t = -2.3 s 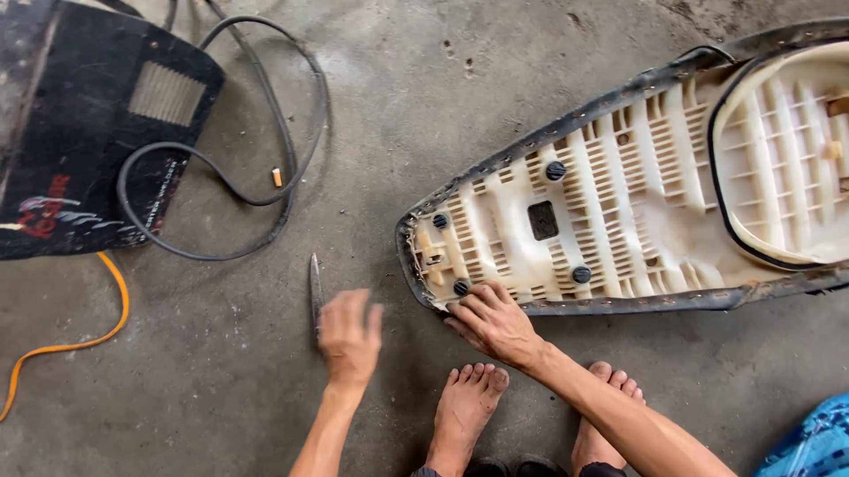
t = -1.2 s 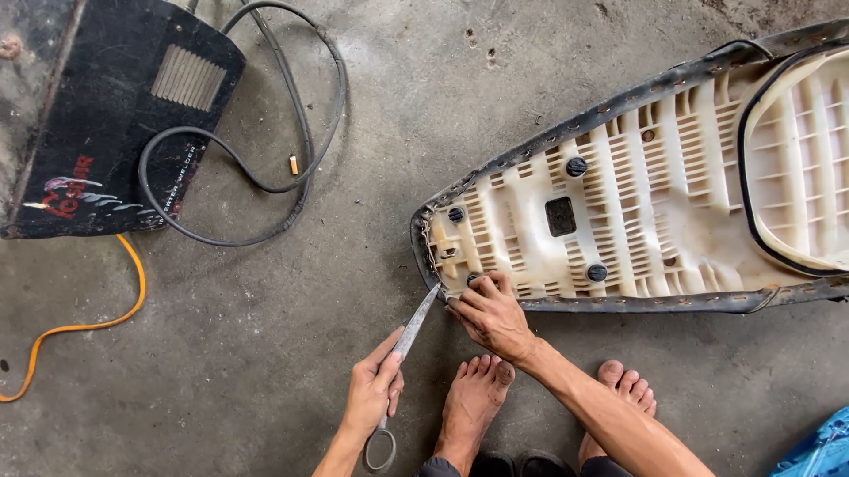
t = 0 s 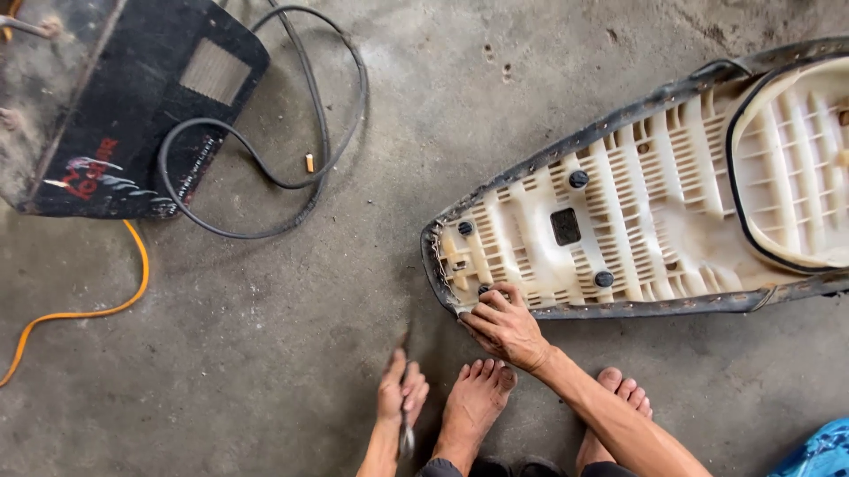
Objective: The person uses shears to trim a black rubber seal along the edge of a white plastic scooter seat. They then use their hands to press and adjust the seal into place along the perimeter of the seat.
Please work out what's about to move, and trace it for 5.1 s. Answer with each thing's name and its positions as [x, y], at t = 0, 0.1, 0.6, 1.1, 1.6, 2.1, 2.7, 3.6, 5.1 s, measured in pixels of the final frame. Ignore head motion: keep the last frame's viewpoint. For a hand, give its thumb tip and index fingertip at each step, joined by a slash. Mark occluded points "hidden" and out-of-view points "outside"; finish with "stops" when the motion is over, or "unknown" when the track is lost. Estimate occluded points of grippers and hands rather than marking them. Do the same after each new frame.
metal shear blade: [405, 387] [371, 367] [338, 345] stops
white plastic scooter seat with black edging: [677, 201] [677, 201] [694, 196] [772, 164] [754, 188] [749, 184] [767, 190] [765, 192] [752, 192]
left hand: [400, 355]/[406, 332] [365, 362]/[366, 339] [435, 321]/[443, 304] [545, 315]/[555, 311] [556, 343]/[564, 342] [573, 359]/[597, 355] [540, 339]/[562, 331] [557, 362]/[565, 372] [540, 354]/[559, 359]
right hand: [462, 321]/[464, 316] [456, 325]/[462, 314] [496, 346]/[488, 337] [594, 357]/[598, 349] [648, 410]/[636, 387] [821, 134]/outside outside outside/[834, 107] [752, 118]/outside

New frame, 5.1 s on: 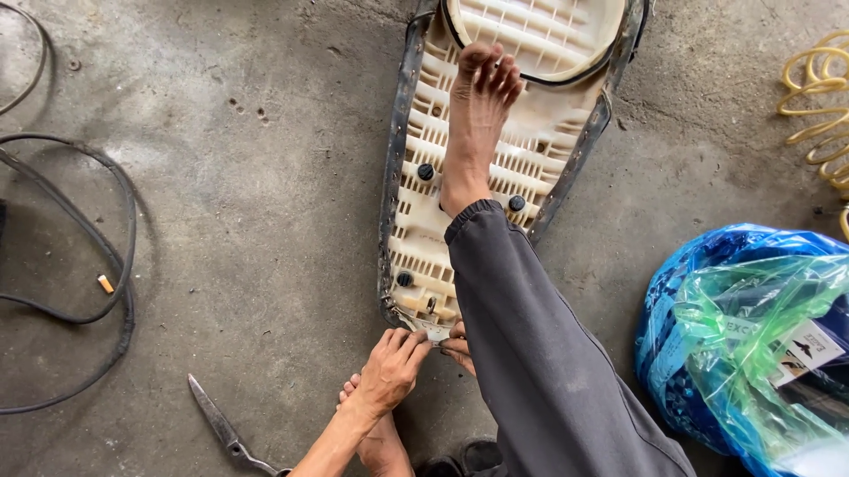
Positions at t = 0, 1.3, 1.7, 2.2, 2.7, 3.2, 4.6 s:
white plastic scooter seat with black edging: [494, 133] [500, 127] [511, 129] [500, 127] [447, 208] [453, 181] [468, 178]
left hand: [409, 344]/[427, 340] [376, 336]/[398, 325] [365, 290]/[392, 282] [369, 260]/[395, 244] [477, 362]/[486, 350] [508, 358]/[507, 356] [520, 368]/[533, 366]
right hand: [451, 78]/[496, 42] [482, 101]/[470, 36] [473, 96]/[479, 37] [442, 51]/[468, 45] [557, 152]/[568, 110] [612, 151]/[624, 140] [640, 145]/[623, 133]

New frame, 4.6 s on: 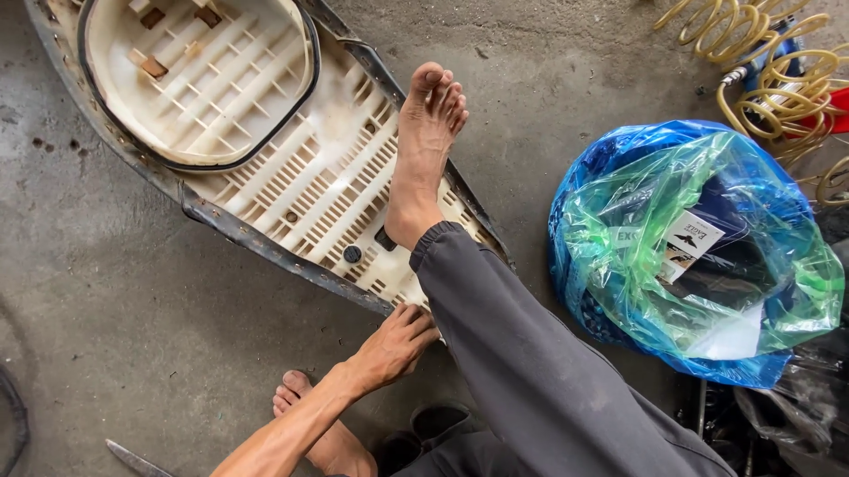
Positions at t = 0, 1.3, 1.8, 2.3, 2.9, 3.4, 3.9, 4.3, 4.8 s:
white plastic scooter seat with black edging: [292, 166] [264, 169] [259, 168] [269, 165] [267, 168] [267, 159] [268, 152] [265, 158] [273, 167]
left hand: [427, 338]/[439, 332] [394, 328]/[405, 332] [338, 301]/[349, 290] [367, 300]/[371, 300] [363, 324]/[366, 322] [331, 287]/[338, 271] [340, 278]/[339, 280] [347, 302]/[344, 306] [314, 276]/[317, 270]
right hand: [435, 85]/[442, 71] [427, 104]/[435, 106] [419, 111]/[439, 89] [417, 112]/[422, 82] [409, 110]/[402, 70] [402, 94]/[400, 53] [404, 88]/[400, 48] [413, 88]/[400, 54] [398, 86]/[380, 49]

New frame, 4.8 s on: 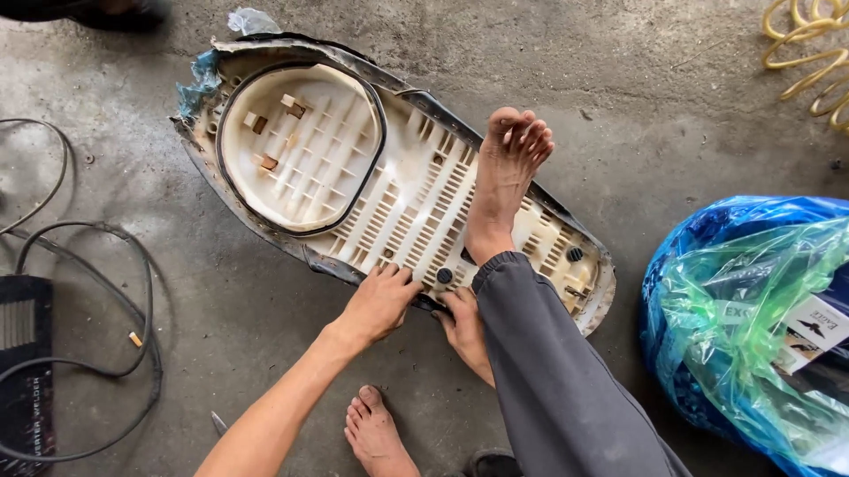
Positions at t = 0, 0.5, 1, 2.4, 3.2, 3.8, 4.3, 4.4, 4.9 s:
white plastic scooter seat with black edging: [395, 199] [391, 201] [394, 224] [400, 249] [401, 251] [410, 254] [408, 259] [411, 256] [395, 264]
left hand: [409, 297]/[412, 293] [433, 312]/[436, 315] [397, 316]/[395, 295] [376, 341]/[383, 322] [399, 342]/[391, 341] [405, 370]/[407, 365] [352, 377]/[349, 365] [363, 387]/[364, 372] [359, 366]/[364, 369]
right hand: [514, 140]/[507, 110] [524, 139]/[511, 103] [516, 128]/[518, 94] [522, 95]/[526, 97] [516, 93]/[559, 78] [541, 126]/[533, 72] [476, 191]/[493, 175] [392, 361]/[402, 356] [405, 377]/[405, 368]

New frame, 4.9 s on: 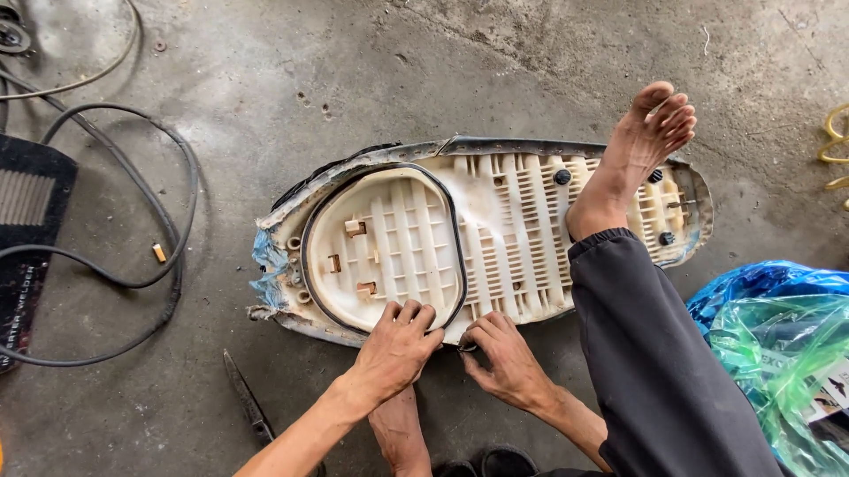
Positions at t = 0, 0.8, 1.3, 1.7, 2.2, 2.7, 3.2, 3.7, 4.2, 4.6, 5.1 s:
white plastic scooter seat with black edging: [480, 241] [487, 243] [493, 240] [491, 241] [490, 240] [497, 238] [500, 239] [502, 242] [506, 241] [502, 246] [500, 245]
left hand: [422, 333]/[427, 337] [449, 367]/[454, 355] [393, 354]/[393, 340] [408, 360]/[412, 340] [413, 355]/[418, 345] [411, 355]/[420, 346] [410, 354]/[406, 350] [415, 367]/[416, 358] [390, 373]/[387, 351] [383, 377]/[380, 360] [389, 380]/[388, 374]
right hand: [463, 354]/[465, 345] [464, 360]/[461, 356] [430, 361]/[430, 343] [429, 357]/[427, 352] [433, 359]/[430, 352] [432, 365]/[436, 360] [425, 357]/[422, 349] [429, 368]/[431, 364] [437, 382]/[441, 363] [415, 381]/[417, 360] [416, 380]/[416, 373]

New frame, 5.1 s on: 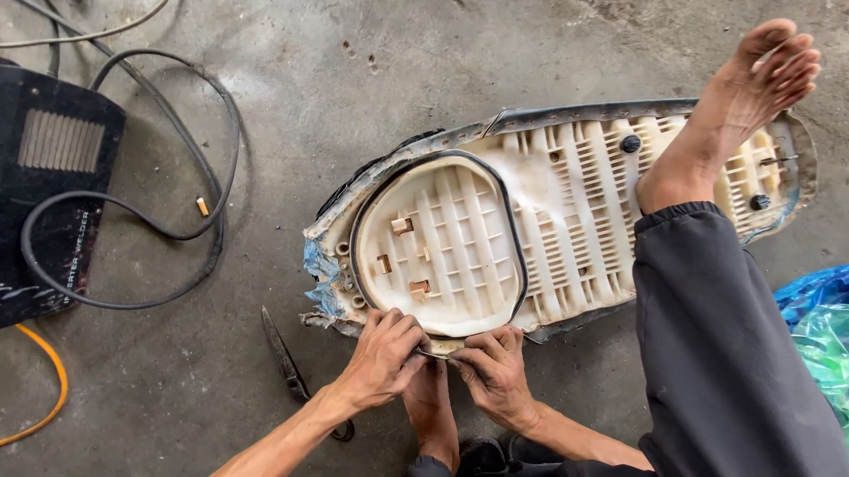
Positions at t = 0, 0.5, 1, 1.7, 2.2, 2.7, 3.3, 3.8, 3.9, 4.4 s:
white plastic scooter seat with black edging: [554, 225] [558, 225] [556, 224] [555, 228] [554, 221] [540, 230] [535, 231] [545, 226] [539, 225] [531, 239]
left hand: [423, 358]/[423, 352] [388, 365]/[385, 340] [366, 344]/[370, 328] [362, 350]/[368, 341] [358, 364]/[359, 346] [370, 335]/[360, 321] [404, 343]/[405, 340] [374, 328]/[347, 329] [369, 321]/[348, 319] [337, 237]/[318, 198]
right hand: [452, 362]/[452, 354] [452, 367]/[452, 359] [408, 361]/[420, 343] [408, 359]/[407, 357] [423, 376]/[410, 357] [467, 409]/[442, 393] [543, 355]/[538, 351] [544, 347]/[545, 332] [540, 338]/[542, 321] [535, 340]/[533, 323]

